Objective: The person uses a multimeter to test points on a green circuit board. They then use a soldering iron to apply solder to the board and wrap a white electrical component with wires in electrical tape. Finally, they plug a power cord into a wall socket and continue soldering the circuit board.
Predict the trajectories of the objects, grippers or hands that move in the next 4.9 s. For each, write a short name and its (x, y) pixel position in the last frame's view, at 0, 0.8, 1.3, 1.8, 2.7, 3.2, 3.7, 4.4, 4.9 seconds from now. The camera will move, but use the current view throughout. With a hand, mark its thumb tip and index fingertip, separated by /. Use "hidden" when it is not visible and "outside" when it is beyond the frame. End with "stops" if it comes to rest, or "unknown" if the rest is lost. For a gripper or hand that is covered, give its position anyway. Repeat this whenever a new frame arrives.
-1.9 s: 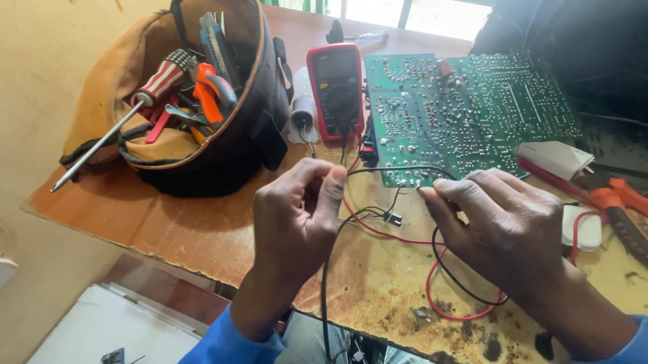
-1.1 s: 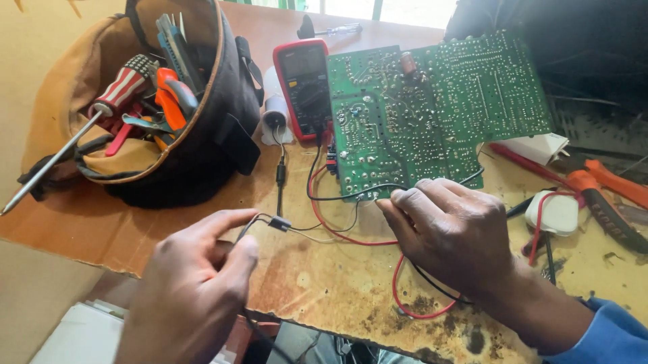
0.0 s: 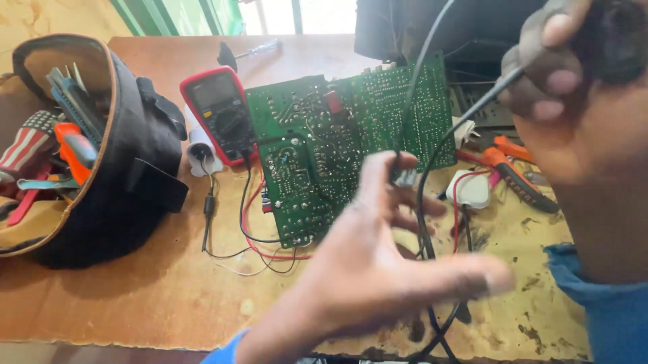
black power cord with white plug: (423, 192) (451, 178) (476, 103) hidden hidden hidden outside outside outside
left hand: (498, 275)/(420, 163) (495, 245)/(470, 162) outside outside (44, 105)/outside unknown
right hand: (612, 7)/(557, 40) (614, 25)/(556, 9) (426, 248)/(379, 97) (404, 152)/(387, 108) outside/(44, 13) outside outside outside outside

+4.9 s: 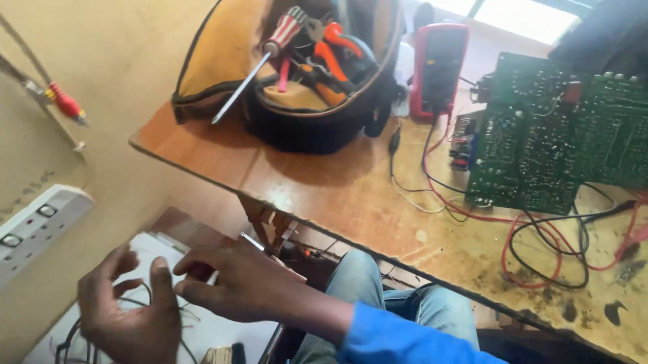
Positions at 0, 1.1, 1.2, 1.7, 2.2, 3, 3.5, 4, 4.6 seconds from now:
green circuit board: (562, 136) (575, 114) (576, 112) stops
blue and grey soldering iron: hidden hidden hidden outside outside outside outside outside (616, 143)
thin black and white wire lead of a white bulb holder: (394, 144) (403, 130) (407, 135) (395, 146) stops
left hand: (153, 259)/(126, 246) (413, 135)/(405, 117) (416, 139)/(408, 124) (639, 157)/outside outside outside outside (464, 191)/(464, 167) (509, 176)/(467, 195)
right hand: (182, 287)/(178, 279) (521, 180)/(524, 184) (532, 172)/(539, 175) outside outside outside unknown

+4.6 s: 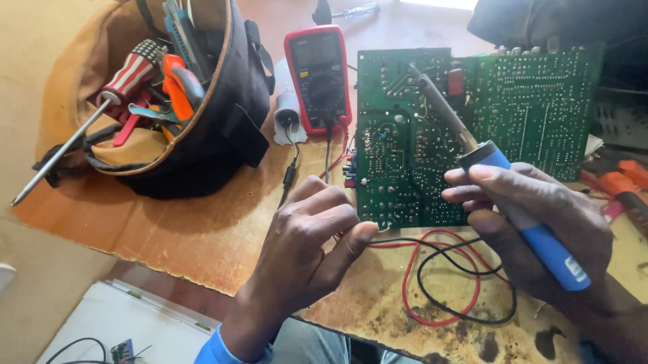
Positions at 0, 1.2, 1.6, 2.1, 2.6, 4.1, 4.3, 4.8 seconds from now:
blue and grey soldering iron: (496, 177) (499, 248) (502, 237) (495, 237) (494, 233) (494, 233) (489, 234) (479, 235)
left hand: (375, 226)/(341, 245) (385, 231)/(364, 226) (383, 238)/(361, 257) (376, 236)/(366, 246) (377, 234)/(362, 248) (367, 246)/(355, 259) stops
right hand: (478, 214)/(477, 174) (530, 271)/(491, 225) (515, 243)/(490, 220) (505, 249)/(481, 225) (505, 246)/(479, 222) (509, 248)/(485, 223) (501, 251)/(480, 224) (491, 252)/(470, 233)

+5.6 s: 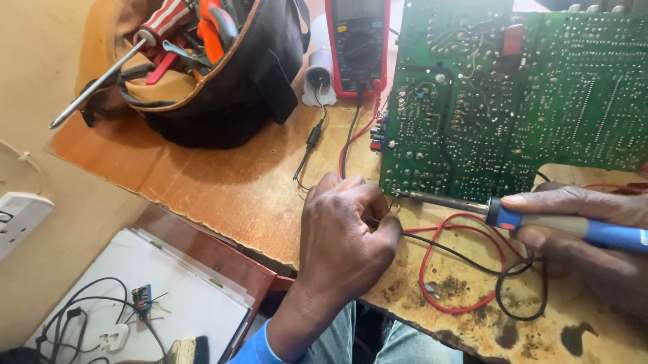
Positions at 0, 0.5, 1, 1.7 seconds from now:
blue and grey soldering iron: (512, 217) (526, 204) (551, 194) (579, 181)
thin black and white wire lead of a white bulb holder: (314, 138) (316, 136) (315, 137) (244, 91)
left hand: (387, 219)/(379, 230) (324, 158)/(319, 178) (288, 207)/(319, 200) (220, 83)/(197, 86)
right hand: (524, 232)/(504, 204) (541, 221)/(520, 193) (577, 215)/(550, 178) (621, 205)/(587, 159)

